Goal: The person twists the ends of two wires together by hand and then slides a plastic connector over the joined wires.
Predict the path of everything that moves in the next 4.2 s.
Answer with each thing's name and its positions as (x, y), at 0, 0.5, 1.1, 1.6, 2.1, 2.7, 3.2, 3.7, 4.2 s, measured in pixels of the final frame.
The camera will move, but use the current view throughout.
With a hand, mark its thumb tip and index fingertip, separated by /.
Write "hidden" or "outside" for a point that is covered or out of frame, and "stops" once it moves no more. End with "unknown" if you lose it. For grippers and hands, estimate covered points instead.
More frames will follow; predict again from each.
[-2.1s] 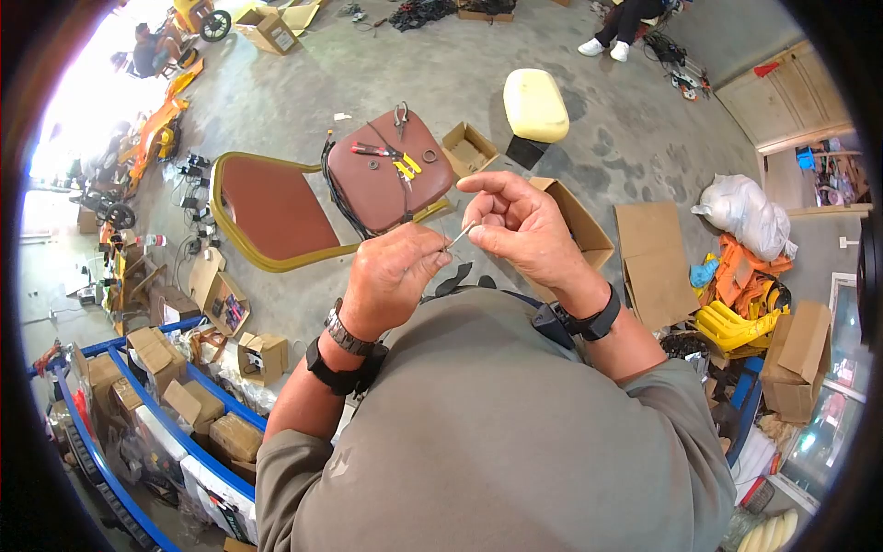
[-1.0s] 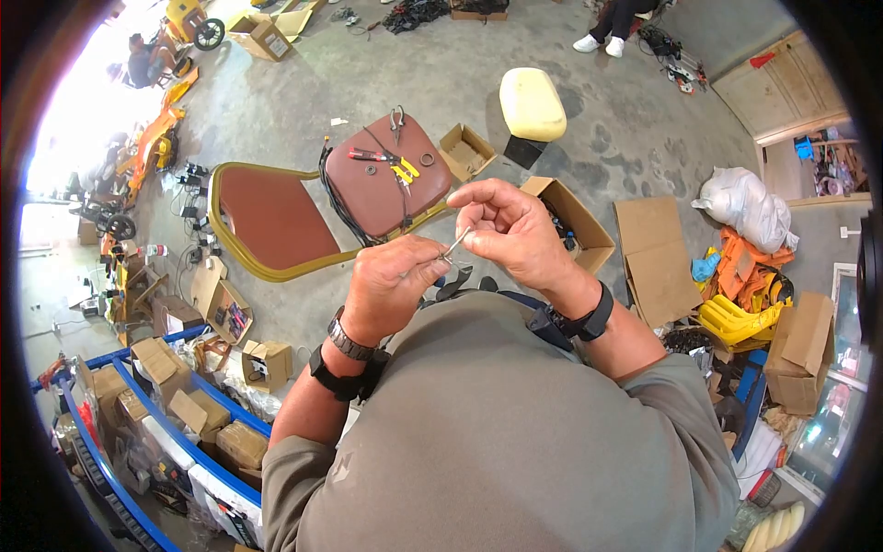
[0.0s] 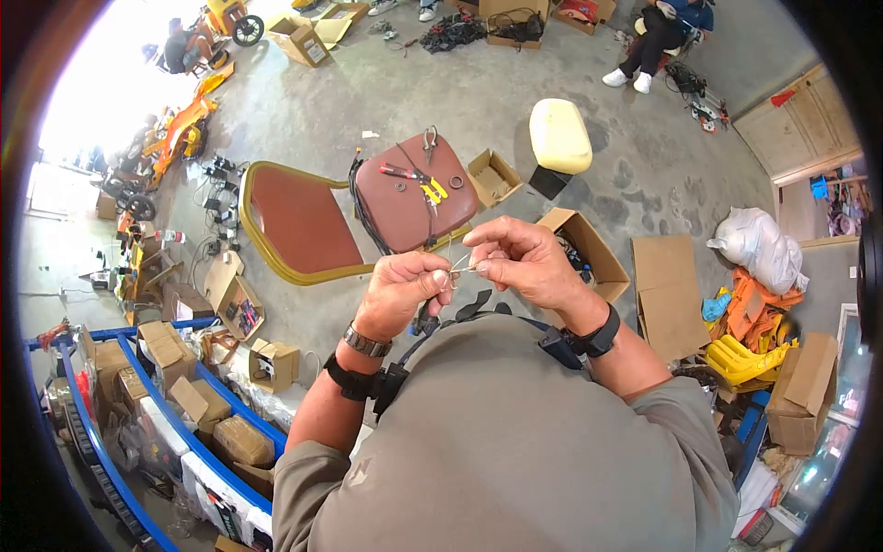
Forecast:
black cable with stripped wire ends and blue connectors: (453, 270) (453, 277) (463, 273) (462, 274) (468, 281) (456, 298) (437, 327) (359, 376) (333, 404)
left hand: (442, 274)/(452, 273) (445, 282)/(451, 282) (456, 280)/(458, 274) (458, 282)/(455, 275) (464, 293)/(465, 285) (454, 305)/(454, 299) (433, 335)/(428, 325) (360, 383)/(361, 376) (333, 412)/(333, 404)
right hand: (482, 266)/(468, 244) (484, 268)/(466, 249) (487, 260)/(475, 235) (488, 255)/(476, 229) (483, 274)/(466, 245) (473, 293)/(441, 264) (454, 323)/(428, 274) (363, 384)/(356, 348) (338, 382)/(330, 361)

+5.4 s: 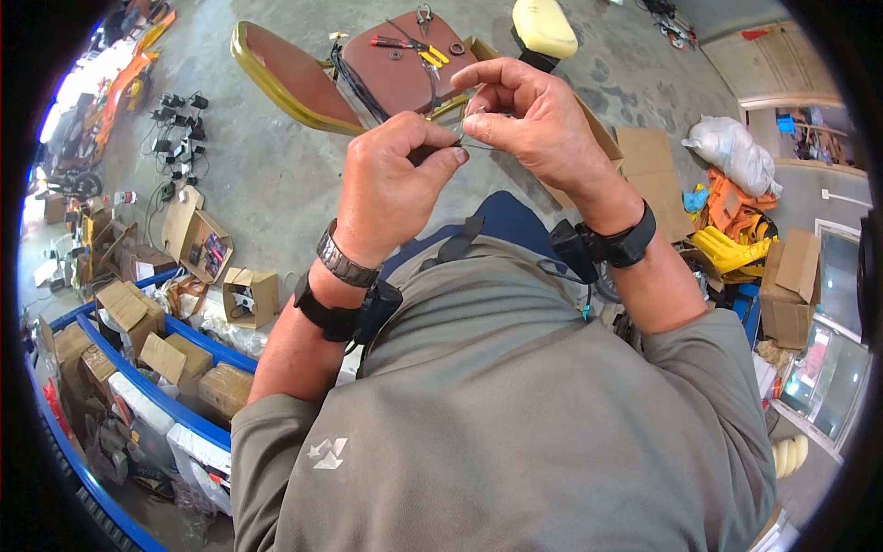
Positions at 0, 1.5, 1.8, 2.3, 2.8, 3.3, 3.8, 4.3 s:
black cable with stripped wire ends and blue connectors: (459, 144) (584, 76) (487, 78) (476, 96) (520, 107) (506, 104) (510, 99) (483, 79)
left hand: (459, 155)/(449, 147) (575, 81)/(572, 76) (470, 73)/(471, 68) (459, 103)/(459, 97) (508, 120)/(500, 104) (491, 109)/(489, 96) (499, 103)/(504, 97) (468, 85)/(462, 74)
right hand: (469, 122)/(453, 84) (605, 71)/(588, 41) (506, 80)/(500, 22) (494, 105)/(477, 50) (543, 109)/(536, 107) (531, 107)/(524, 102) (527, 95)/(520, 64) (517, 89)/(513, 34)

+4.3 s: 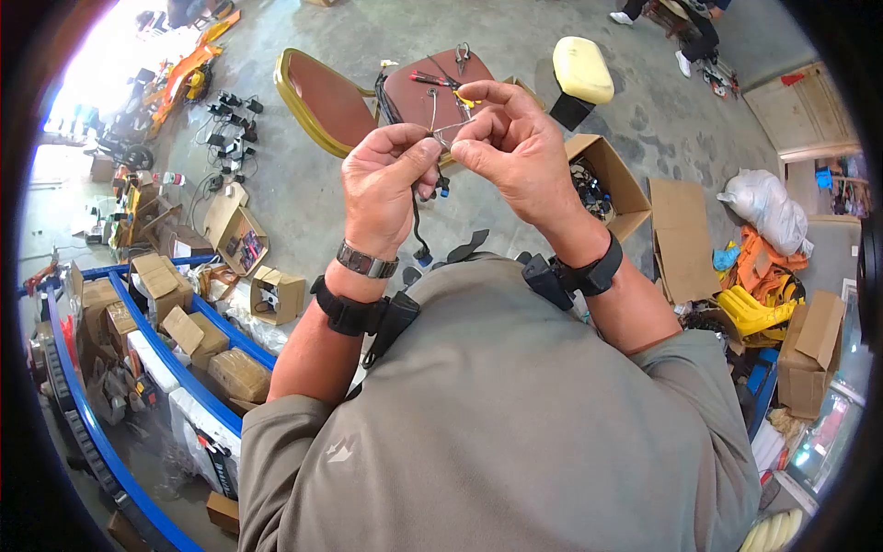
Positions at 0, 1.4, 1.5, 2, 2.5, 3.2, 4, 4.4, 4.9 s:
black cable with stripped wire ends and blue connectors: (436, 137) (447, 135) (444, 136) (447, 144) (450, 169) (460, 132) (464, 154) (460, 157) (453, 150)
left hand: (426, 141)/(424, 131) (435, 140)/(435, 135) (436, 141)/(435, 133) (445, 164)/(442, 152) (453, 184)/(451, 173) (447, 133)/(458, 134) (454, 163)/(459, 155) (455, 167)/(455, 156) (445, 155)/(448, 148)
right hand: (458, 146)/(463, 94) (458, 134)/(461, 91) (459, 141)/(456, 103) (475, 136)/(466, 114) (473, 157)/(458, 139) (493, 148)/(486, 117) (494, 155)/(486, 133) (494, 157)/(494, 133) (487, 157)/(484, 125)

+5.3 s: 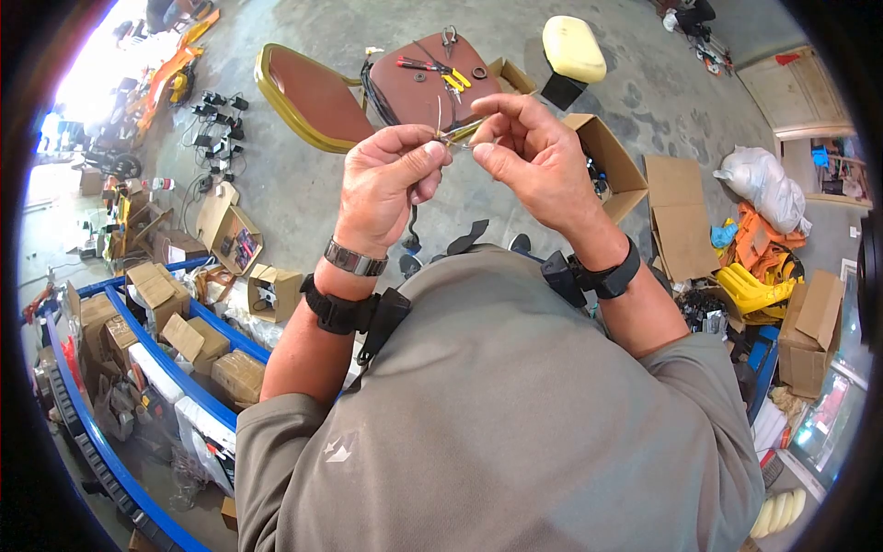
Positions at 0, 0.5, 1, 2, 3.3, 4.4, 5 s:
black cable with stripped wire ends and blue connectors: (441, 139) (443, 133) (444, 131) (442, 134) (440, 126) (443, 129) (434, 110)
left hand: (433, 144)/(438, 135) (435, 139)/(438, 128) (436, 137)/(441, 128) (437, 141)/(440, 133) (437, 136)/(439, 129) (432, 131)/(434, 133) (423, 116)/(433, 111)
right hand: (478, 151)/(476, 110) (475, 141)/(468, 94) (477, 132)/(471, 93) (484, 137)/(481, 99) (461, 139)/(452, 107) (461, 140)/(455, 128) (460, 119)/(462, 112)

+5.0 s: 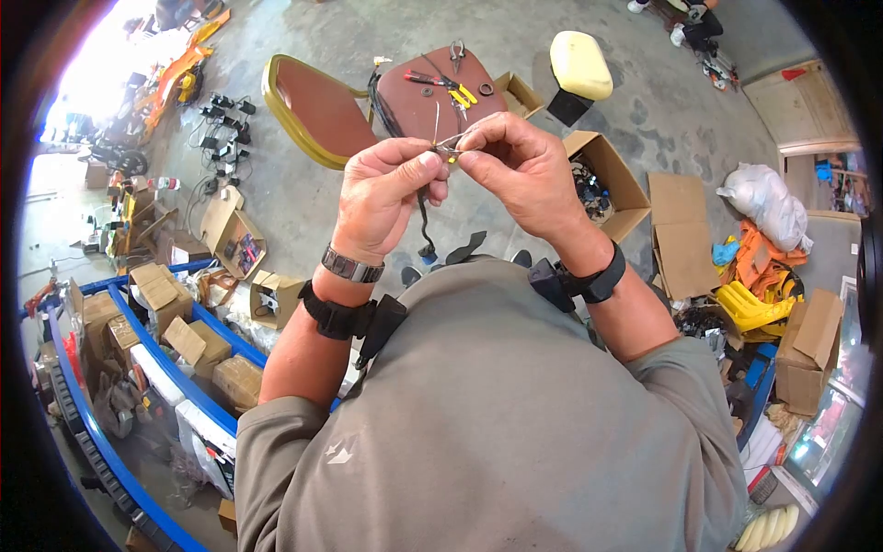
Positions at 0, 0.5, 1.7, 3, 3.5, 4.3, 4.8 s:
black cable with stripped wire ends and blue connectors: (439, 149) (439, 140) (455, 165) (459, 169) (446, 159) (453, 162) (451, 174)
left hand: (428, 155)/(438, 149) (430, 144)/(442, 144) (461, 177)/(453, 166) (455, 178)/(455, 170) (446, 171)/(443, 161) (455, 175)/(452, 163) (451, 187)/(445, 177)
right hand: (464, 158)/(466, 151) (472, 147)/(479, 126) (471, 167)/(464, 132) (468, 163)/(460, 121) (484, 146)/(476, 116) (480, 149)/(473, 115) (485, 160)/(474, 114)

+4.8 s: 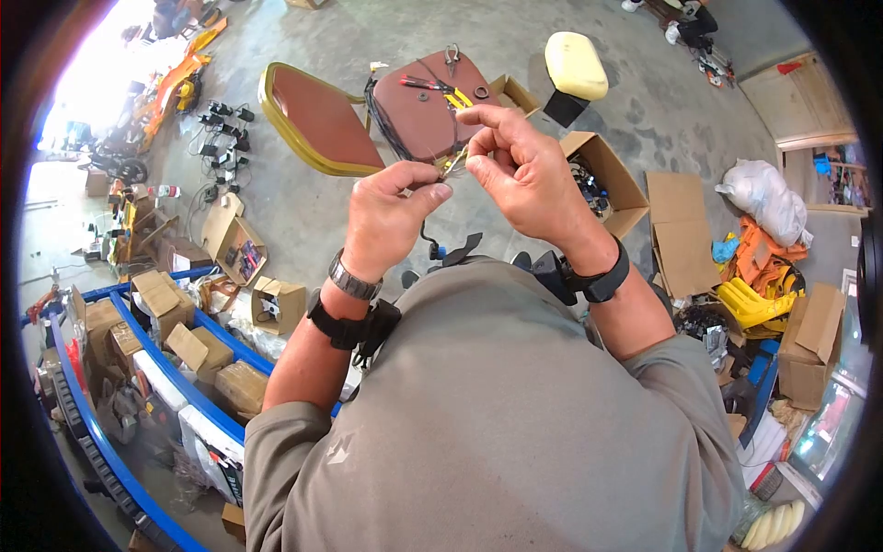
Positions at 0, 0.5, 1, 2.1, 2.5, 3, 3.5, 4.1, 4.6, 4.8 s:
black cable with stripped wire ends and blue connectors: (441, 178) (461, 230) (448, 222) (461, 216) (470, 234) (448, 178) (448, 199) (469, 219) (427, 183) (439, 189)
left hand: (443, 190)/(437, 181) (452, 244)/(454, 232) (444, 233)/(441, 230) (457, 222)/(460, 219) (467, 245)/(459, 232) (444, 191)/(443, 181) (447, 211)/(452, 205) (465, 225)/(460, 216) (427, 196)/(427, 191) (442, 202)/(443, 191)
right hand: (474, 163)/(462, 118) (477, 205)/(456, 182) (481, 215)/(463, 184) (473, 219)/(467, 201) (495, 217)/(482, 182) (523, 153)/(517, 108) (494, 204)/(479, 174) (501, 206)/(487, 187) (486, 201)/(476, 151) (475, 203)/(464, 161)

